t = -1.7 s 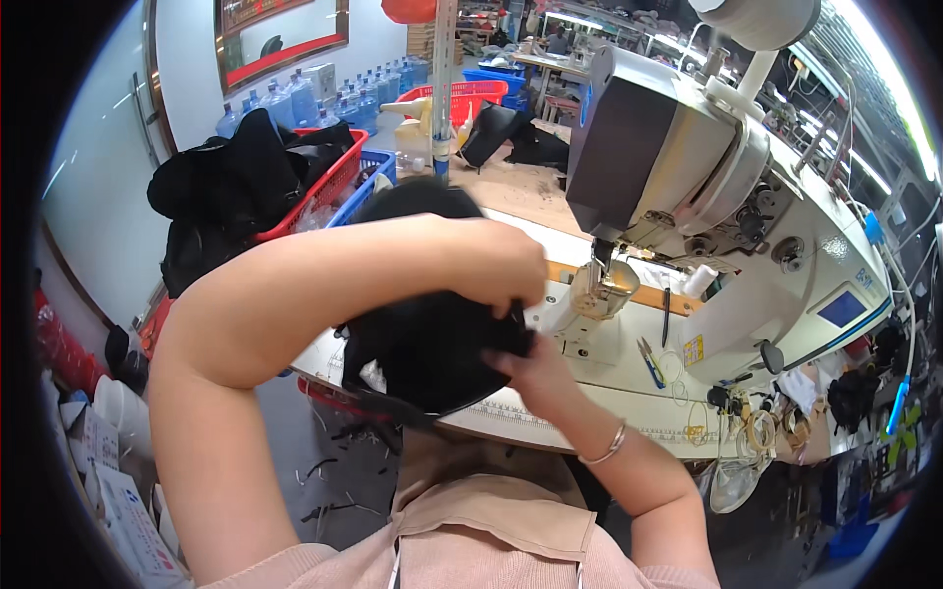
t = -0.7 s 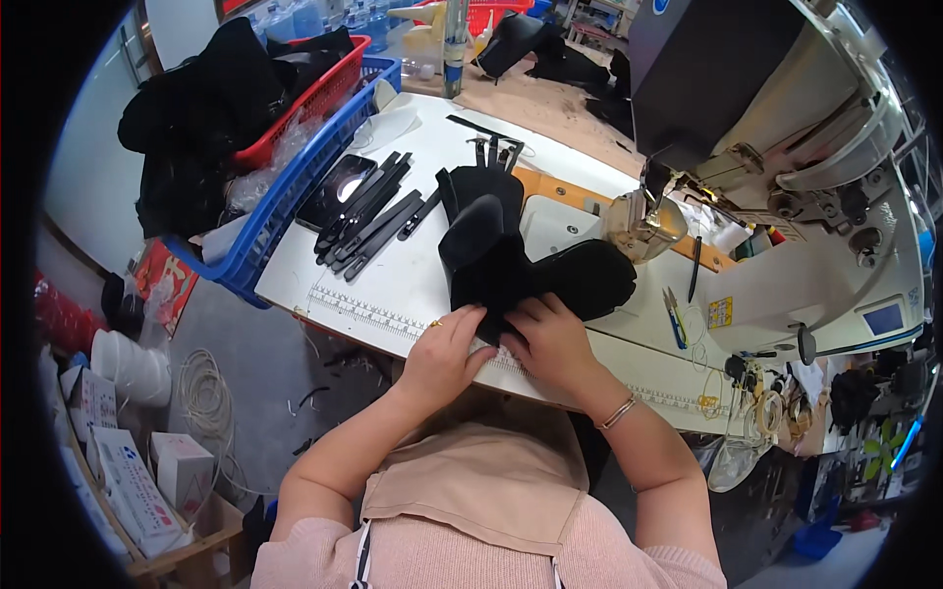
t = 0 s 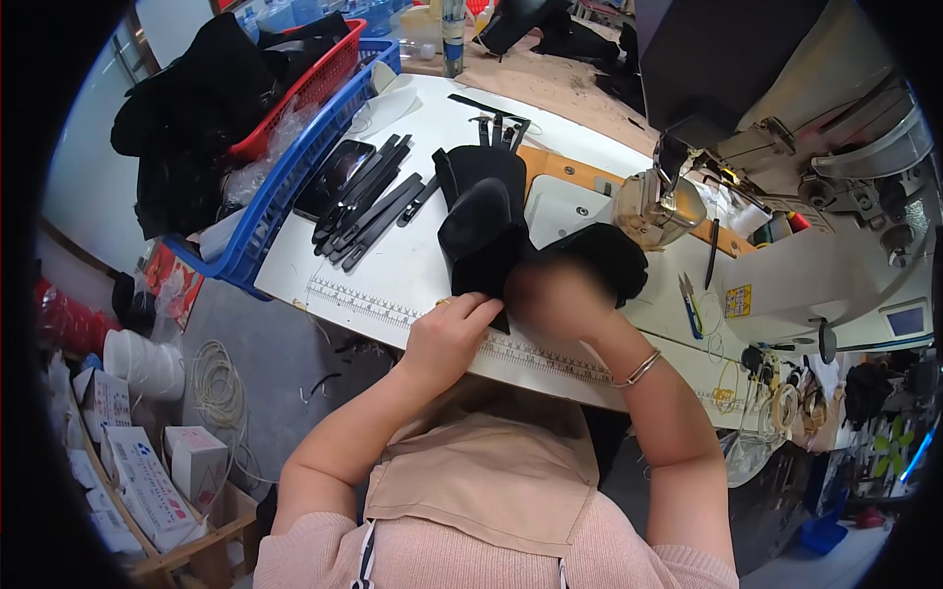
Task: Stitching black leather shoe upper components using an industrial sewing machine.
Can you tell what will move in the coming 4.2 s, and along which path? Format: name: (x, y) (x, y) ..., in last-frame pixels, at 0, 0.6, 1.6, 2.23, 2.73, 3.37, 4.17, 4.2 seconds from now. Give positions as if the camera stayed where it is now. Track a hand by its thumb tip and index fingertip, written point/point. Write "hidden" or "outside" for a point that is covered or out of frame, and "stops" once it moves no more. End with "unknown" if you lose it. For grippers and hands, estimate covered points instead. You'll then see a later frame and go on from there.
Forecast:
black leather boot upper: (504, 253) (502, 247) (509, 252) (508, 255) (508, 253) (509, 254) (522, 242) (523, 240)
left hand: (484, 323)/(497, 300) (481, 329)/(497, 316) (476, 319)/(482, 293) (471, 318)/(479, 299) (478, 333)/(490, 316) (481, 343)/(495, 321) (467, 300)/(482, 299) (466, 299)/(479, 301)
right hand: (522, 301)/(519, 290) (516, 301)/(512, 285) (514, 342)/(508, 320) (513, 337)/(506, 321) (509, 324)/(506, 308) (515, 303)/(511, 292) (515, 320)/(505, 298) (516, 314)/(506, 293)

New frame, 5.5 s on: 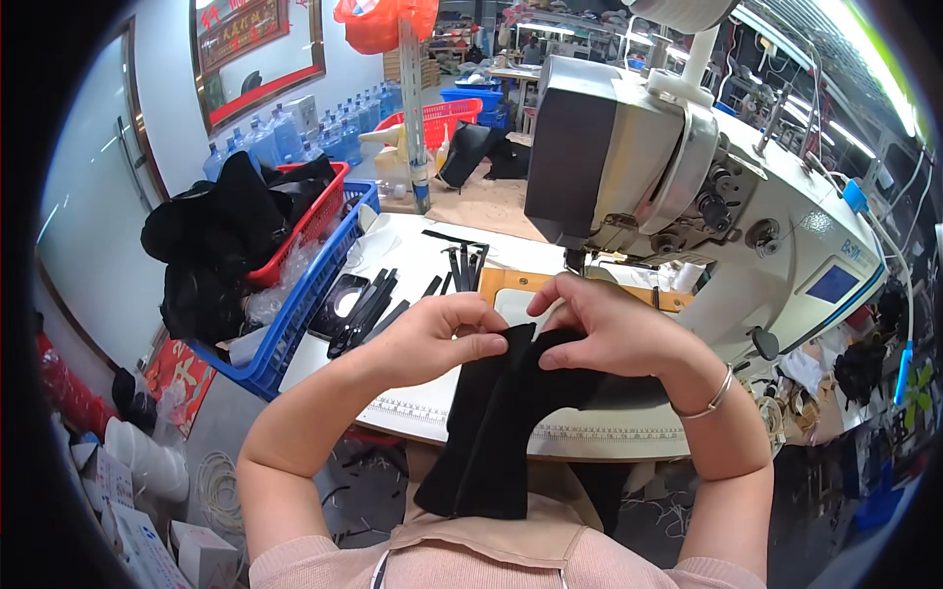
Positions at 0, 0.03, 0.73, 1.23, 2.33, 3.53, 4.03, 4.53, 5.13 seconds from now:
black leather boot upper: (501, 405) (498, 408) (484, 410) (480, 409) (465, 378) stops
left hand: (501, 355)/(503, 343) (500, 349)/(502, 338) (496, 346)/(488, 343) (491, 347)/(490, 337) (479, 322)/(481, 305) (449, 455)/(454, 429) (448, 448)/(457, 426) (450, 457)/(454, 443) (455, 457)/(458, 444)
right hand: (545, 364)/(535, 315) (543, 362)/(536, 318) (528, 373)/(531, 368) (520, 362)/(521, 351) (509, 318)/(505, 307) (483, 445)/(476, 436) (482, 446)/(476, 419) (476, 438)/(467, 412) (481, 449)/(469, 426)

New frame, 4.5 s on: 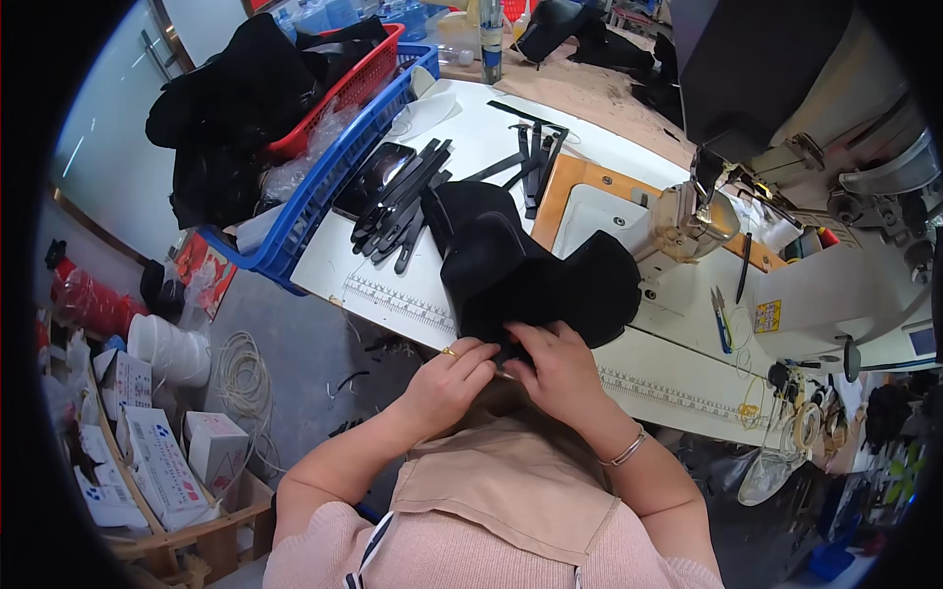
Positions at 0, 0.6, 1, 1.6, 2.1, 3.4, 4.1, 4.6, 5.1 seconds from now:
black leather boot upper: (519, 277) (520, 277) (522, 280) (520, 280) (520, 280) (530, 287) (527, 288) (542, 272) (573, 218)
left hand: (481, 377)/(489, 362) (487, 379)/(493, 363) (484, 379)/(492, 364) (475, 367)/(488, 344) (486, 355)/(501, 342) (481, 378)/(495, 357) (492, 375)/(501, 357) (461, 366)/(455, 335) (527, 181)/(521, 170)
right hand: (516, 360)/(512, 327) (519, 373)/(511, 345) (522, 389)/(510, 359) (522, 389)/(510, 362) (518, 395)/(512, 375) (516, 382)/(523, 358) (514, 384)/(520, 358) (523, 350)/(529, 341) (650, 244)/(641, 244)

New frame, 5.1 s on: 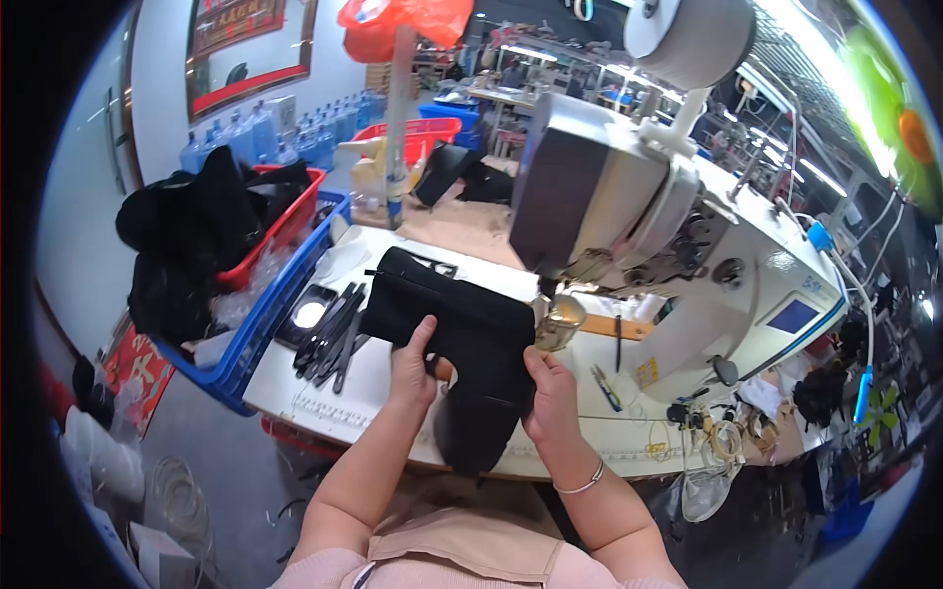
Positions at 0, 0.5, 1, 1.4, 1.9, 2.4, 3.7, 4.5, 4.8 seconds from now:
black leather boot upper: (469, 342) (497, 315) (513, 331) (516, 336) (546, 325) (544, 328) (540, 327) stops
left hand: (432, 318)/(427, 309) (483, 271)/(458, 241) (518, 246)/(516, 223) (506, 264)/(506, 233) (533, 347)/(550, 329) stops
right hand: (527, 350)/(521, 351) (560, 331)/(549, 339) (550, 353)/(548, 362) (543, 354)/(540, 363) (552, 353)/(555, 372) (588, 344)/(579, 321) stops

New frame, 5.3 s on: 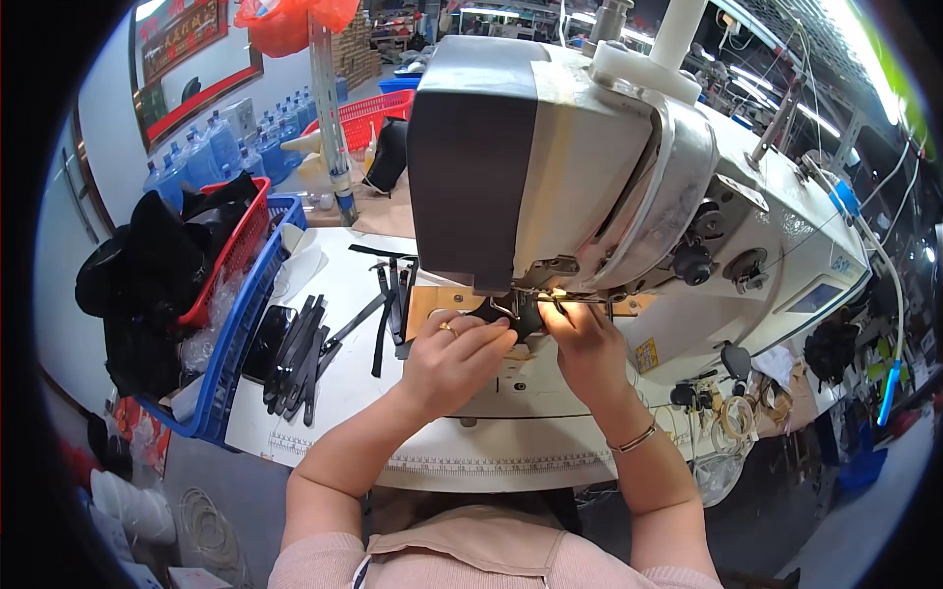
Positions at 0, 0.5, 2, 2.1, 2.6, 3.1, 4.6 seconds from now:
black leather boot upper: (501, 318) (510, 312) (515, 313) (513, 336) (510, 342) (509, 343) (514, 308)
left hand: (493, 349)/(510, 335) (494, 343)/(509, 327) (479, 330)/(492, 311) (481, 345)/(502, 322) (480, 355)/(506, 330) (480, 358)/(505, 330) (491, 340)/(504, 327)
right hand: (559, 329)/(547, 309) (554, 319)/(546, 312) (558, 305)/(547, 289) (566, 325)/(546, 310) (562, 338)/(547, 312) (564, 339)/(547, 315) (562, 313)/(554, 300)

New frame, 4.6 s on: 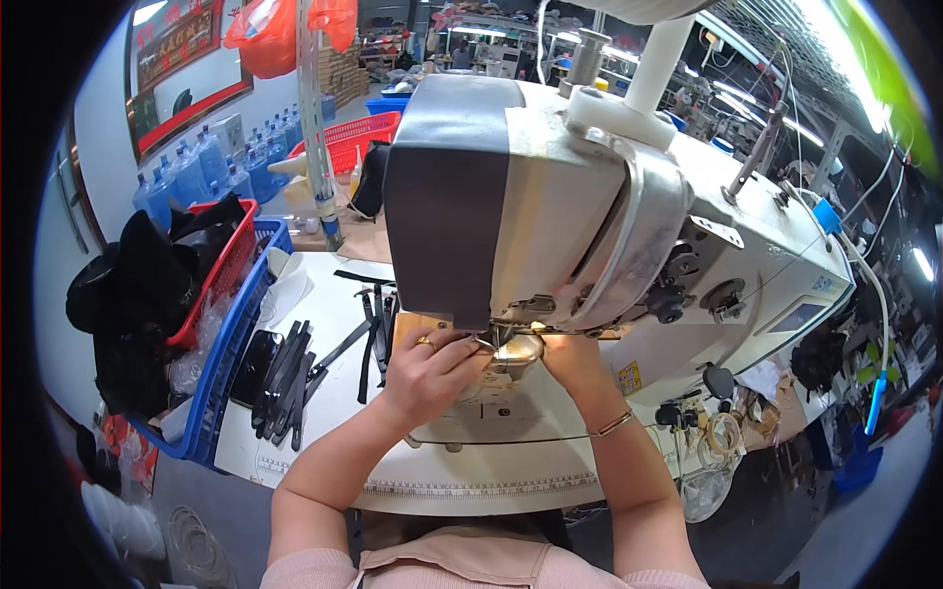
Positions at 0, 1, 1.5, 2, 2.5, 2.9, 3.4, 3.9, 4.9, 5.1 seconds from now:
black leather boot upper: (494, 334) (492, 331) (568, 370) (553, 373) (552, 371) (554, 370) (562, 370) (562, 367) (557, 379) (555, 388)
left hand: (471, 367)/(484, 355) (467, 349)/(478, 344) (529, 367)/(534, 377) (484, 345)/(476, 354) (480, 353)/(471, 359) (481, 357)/(472, 361) (487, 353)/(481, 354) (486, 351)/(477, 356) (482, 347)/(478, 346) (481, 350)/(477, 344)
right hand: (541, 337)/(534, 325) (541, 307)/(549, 296) (537, 427)/(543, 393) (610, 393)/(625, 359) (616, 397)/(622, 365) (616, 389)/(622, 359) (723, 379)/(733, 369) (710, 384)/(710, 379) (654, 409)/(635, 400) (644, 431)/(629, 424)

